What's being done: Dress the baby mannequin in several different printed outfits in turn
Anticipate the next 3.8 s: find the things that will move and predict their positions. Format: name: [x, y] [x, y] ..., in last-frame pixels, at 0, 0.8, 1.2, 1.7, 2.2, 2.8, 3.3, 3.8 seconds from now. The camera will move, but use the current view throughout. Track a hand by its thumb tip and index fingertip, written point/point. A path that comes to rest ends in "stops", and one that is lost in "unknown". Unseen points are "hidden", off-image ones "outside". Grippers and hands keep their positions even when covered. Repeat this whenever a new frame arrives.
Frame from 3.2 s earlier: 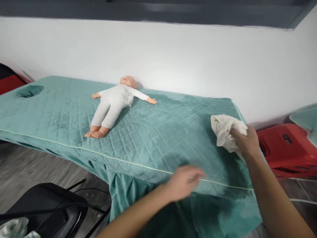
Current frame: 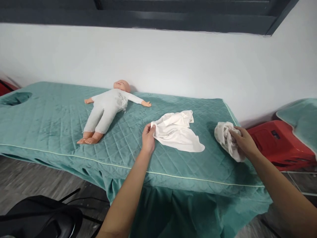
white baby wrap shirt with pale print: [176, 132] [176, 132] [176, 133] [177, 136] [183, 125] [187, 124] [178, 136] [178, 136]
crumpled white baby garment with green print: [229, 139] [238, 137] [234, 141] [240, 148] stops
left hand: [156, 126]/[155, 125] [156, 130]/[156, 128] [156, 131]/[156, 129] [176, 119]/[178, 116] [152, 104]/[158, 98] [143, 100]/[143, 96] [172, 130]/[172, 127] [170, 128]/[166, 123]
right hand: [231, 131]/[231, 128] [237, 142]/[240, 130] [231, 145]/[237, 131] [183, 119]/[177, 106] [201, 104]/[197, 101] [236, 115]/[226, 111] [184, 130]/[181, 124] [184, 125]/[187, 123]

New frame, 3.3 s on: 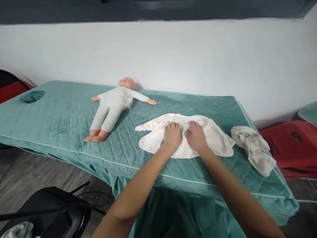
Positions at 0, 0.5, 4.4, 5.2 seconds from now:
white baby wrap shirt with pale print: [185, 136] [184, 136] [183, 118] [181, 120]
left hand: [179, 129]/[179, 126] [176, 127]/[172, 122] [181, 123]/[176, 116] [174, 136]/[173, 135]
right hand: [191, 130]/[188, 123] [191, 125]/[194, 122] [192, 113]/[195, 112] [199, 133]/[204, 141]

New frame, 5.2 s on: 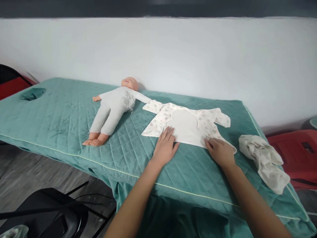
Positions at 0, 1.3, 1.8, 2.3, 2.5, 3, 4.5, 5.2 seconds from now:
left hand: [179, 143]/[176, 141] [168, 135]/[169, 133] [168, 136]/[169, 134] [168, 136]/[170, 135] [168, 136]/[170, 136] [168, 137]/[170, 136] [137, 111]/[138, 106] [159, 138]/[163, 127]
right hand: [205, 141]/[209, 149] [230, 116]/[231, 114] [228, 117]/[231, 112] [229, 119]/[232, 118] [233, 117]/[234, 115] [241, 119]/[244, 115] unknown

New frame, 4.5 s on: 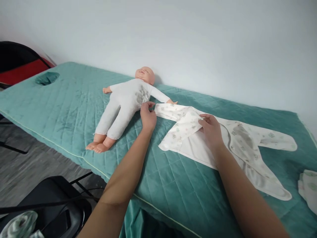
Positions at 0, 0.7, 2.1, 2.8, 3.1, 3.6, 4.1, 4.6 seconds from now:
white baby wrap shirt with pale print: [220, 140] [226, 142] [222, 145] [218, 143] [215, 141] stops
left hand: [152, 112]/[154, 105] [178, 153]/[185, 140] [171, 140]/[171, 136] [172, 128]/[170, 126] [169, 124]/[168, 125] [166, 124]/[166, 124] [163, 124]/[160, 118] [162, 124]/[159, 118]

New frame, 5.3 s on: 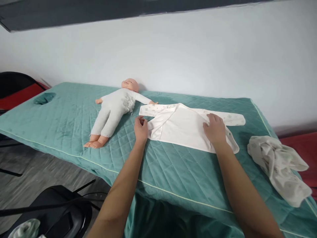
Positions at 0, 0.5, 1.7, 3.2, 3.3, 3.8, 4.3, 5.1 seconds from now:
left hand: [145, 121]/[143, 117] [146, 121]/[145, 117] [146, 121]/[146, 118] [148, 121]/[148, 120] [148, 122]/[149, 120] [161, 125]/[164, 120] [174, 115]/[173, 107] [178, 121]/[178, 117]
right hand: [206, 122]/[206, 115] [215, 119]/[219, 117] [219, 114]/[220, 109] [193, 120]/[196, 114] [193, 120]/[196, 111] [191, 117]/[194, 111] [190, 119]/[192, 113] [196, 137]/[194, 133]

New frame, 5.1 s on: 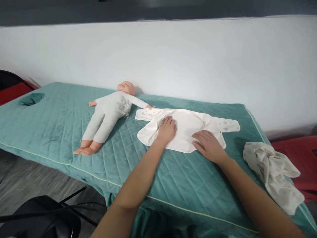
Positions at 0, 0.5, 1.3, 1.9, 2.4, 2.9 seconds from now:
left hand: [175, 126]/[175, 122] [186, 135]/[188, 130] [208, 145]/[209, 137] [202, 140]/[207, 129] [108, 118]/[109, 110] [95, 109]/[107, 116]
right hand: [194, 143]/[192, 139] [207, 146]/[195, 142] [220, 145]/[213, 145] [209, 139]/[208, 133] [155, 124]/[154, 116] [121, 90]/[135, 91]

